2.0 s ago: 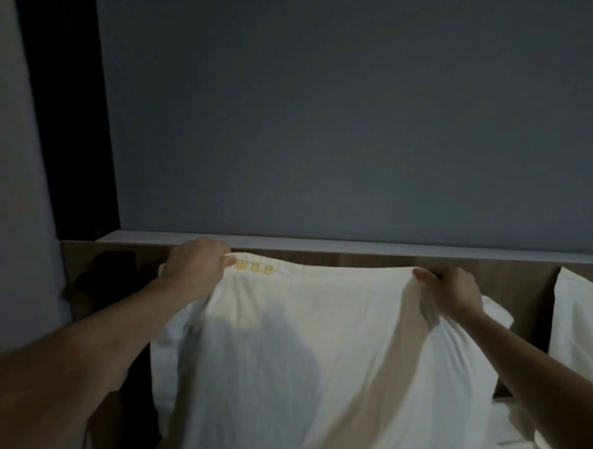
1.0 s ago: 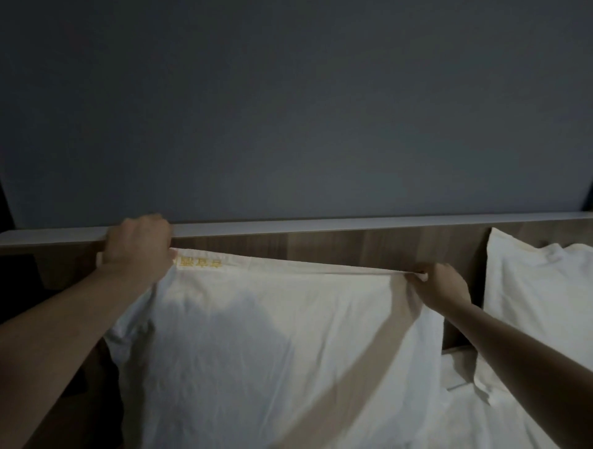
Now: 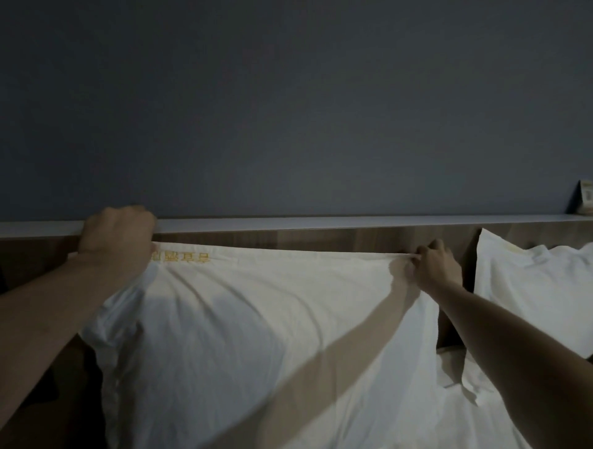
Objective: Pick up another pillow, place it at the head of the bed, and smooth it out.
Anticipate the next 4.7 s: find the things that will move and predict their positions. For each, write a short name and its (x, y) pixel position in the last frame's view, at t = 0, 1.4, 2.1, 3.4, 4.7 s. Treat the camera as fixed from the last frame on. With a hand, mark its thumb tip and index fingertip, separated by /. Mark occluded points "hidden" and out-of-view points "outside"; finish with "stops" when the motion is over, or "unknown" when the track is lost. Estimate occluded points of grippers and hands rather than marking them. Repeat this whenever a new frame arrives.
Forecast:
white pillow with yellow lettering: (273, 352) (288, 354) (295, 363) (274, 359) (298, 348)
left hand: (152, 240)/(142, 230) (137, 312)/(95, 316) (131, 359)/(122, 383) (158, 285)/(143, 260) outside
right hand: (412, 259)/(417, 258) (300, 279)/(305, 262) (295, 291)/(301, 307) (305, 267)/(307, 261) outside

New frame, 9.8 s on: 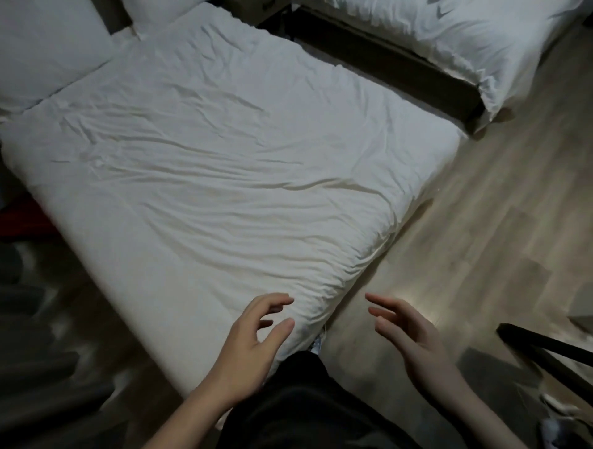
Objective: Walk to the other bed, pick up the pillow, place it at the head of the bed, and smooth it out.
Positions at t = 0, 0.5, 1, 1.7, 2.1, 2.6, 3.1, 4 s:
left hand: (287, 321)/(292, 302) (397, 190)/(404, 178) (503, 111)/(507, 100) (542, 2)/outside outside outside outside outside
right hand: (376, 321)/(368, 299) (481, 219)/(474, 208) (581, 95)/(573, 80) outside outside outside outside outside

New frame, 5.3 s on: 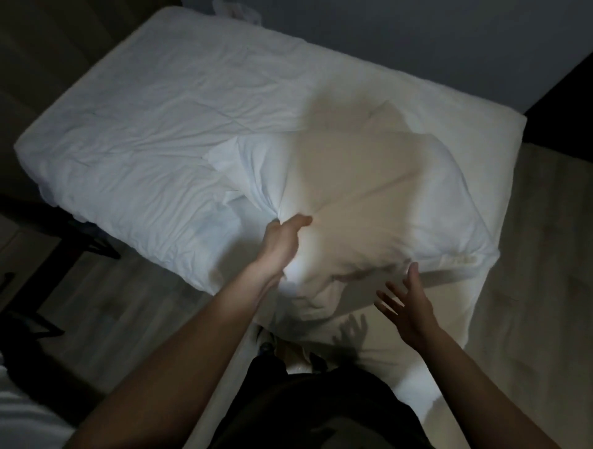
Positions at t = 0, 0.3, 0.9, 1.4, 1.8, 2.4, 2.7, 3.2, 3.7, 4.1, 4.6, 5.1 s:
white pillow with yellow lettering: (361, 204) (337, 246) (322, 225) (256, 269) (280, 277) (186, 270) (142, 237) (65, 199) outside outside outside (28, 158)
left hand: (308, 220)/(299, 226) (273, 287)/(260, 296) (310, 325)/(282, 302) (199, 283)/(177, 261) (102, 346)/(121, 306) (24, 327)/(8, 335) outside outside outside outside outside outside
right hand: (412, 261)/(395, 270) (374, 270)/(369, 272) (314, 216)/(320, 197) (269, 269)/(253, 255) (228, 291)/(206, 289) (137, 249)/(101, 242) (91, 196)/(78, 186) outside/(1, 133) outside outside outside outside

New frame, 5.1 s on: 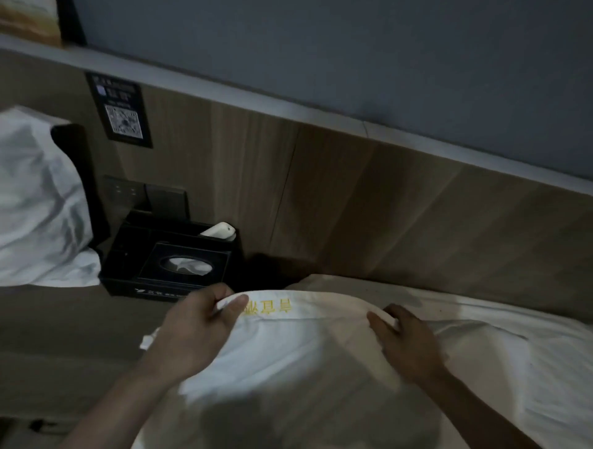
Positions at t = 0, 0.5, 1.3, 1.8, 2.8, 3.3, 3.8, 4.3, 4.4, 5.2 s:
white pillow with yellow lettering: (324, 384) (334, 380) (328, 377) (343, 334) (406, 264) (394, 257) (389, 255) (385, 257) stops
left hand: (245, 296)/(236, 313) (272, 313)/(261, 329) (272, 312)/(247, 335) (287, 237)/(266, 254) (339, 152)/(330, 157) (337, 142)/(325, 155) (339, 149)/(329, 153) (337, 180)/(335, 158) (340, 178)/(337, 155) (345, 161)/(340, 159)
right hand: (371, 312)/(382, 326) (385, 328)/(383, 331) (439, 328)/(448, 343) (471, 281)/(472, 298) (550, 206)/(542, 212) (520, 197)/(515, 200) (517, 203)/(509, 205) (546, 231)/(544, 218) (539, 229)/(533, 221) (546, 214)/(540, 214)

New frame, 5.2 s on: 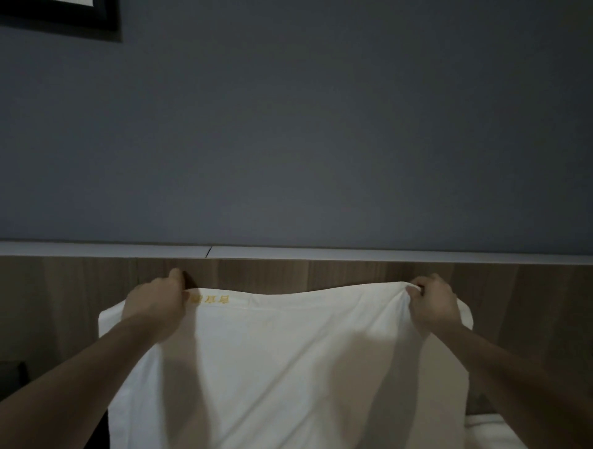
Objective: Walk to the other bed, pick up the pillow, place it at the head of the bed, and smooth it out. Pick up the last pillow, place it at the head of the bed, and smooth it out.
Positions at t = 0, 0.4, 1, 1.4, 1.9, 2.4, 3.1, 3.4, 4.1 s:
white pillow with yellow lettering: (289, 381) (290, 378) (296, 387) (302, 400) (301, 408) (268, 383) stops
left hand: (185, 284)/(181, 284) (182, 279)/(179, 281) (215, 343)/(206, 311) (198, 389)/(197, 339) outside outside outside unknown
right hand: (412, 289)/(410, 291) (411, 292)/(407, 293) (375, 325)/(383, 304) (375, 346)/(392, 318) outside/(363, 445) outside outside unknown

